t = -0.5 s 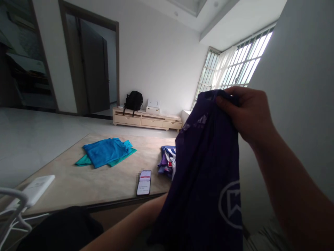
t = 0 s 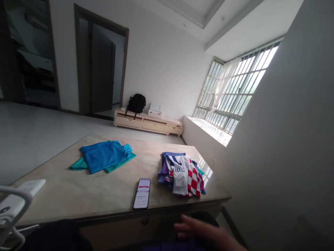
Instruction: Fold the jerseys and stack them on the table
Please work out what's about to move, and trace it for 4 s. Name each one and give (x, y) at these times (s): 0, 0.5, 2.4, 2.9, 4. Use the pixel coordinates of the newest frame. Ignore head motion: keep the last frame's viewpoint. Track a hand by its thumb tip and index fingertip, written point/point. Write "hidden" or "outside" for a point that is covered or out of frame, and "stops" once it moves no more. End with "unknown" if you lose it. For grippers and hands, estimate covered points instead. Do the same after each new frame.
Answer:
purple jersey: (170, 247) (165, 202) (178, 163) stops
blue jersey: (104, 155) (104, 155) (155, 222) (146, 232) (129, 247)
right hand: outside/(180, 221) (169, 192)/(168, 189) (161, 196)/(158, 191) (159, 218)/(157, 211) outside

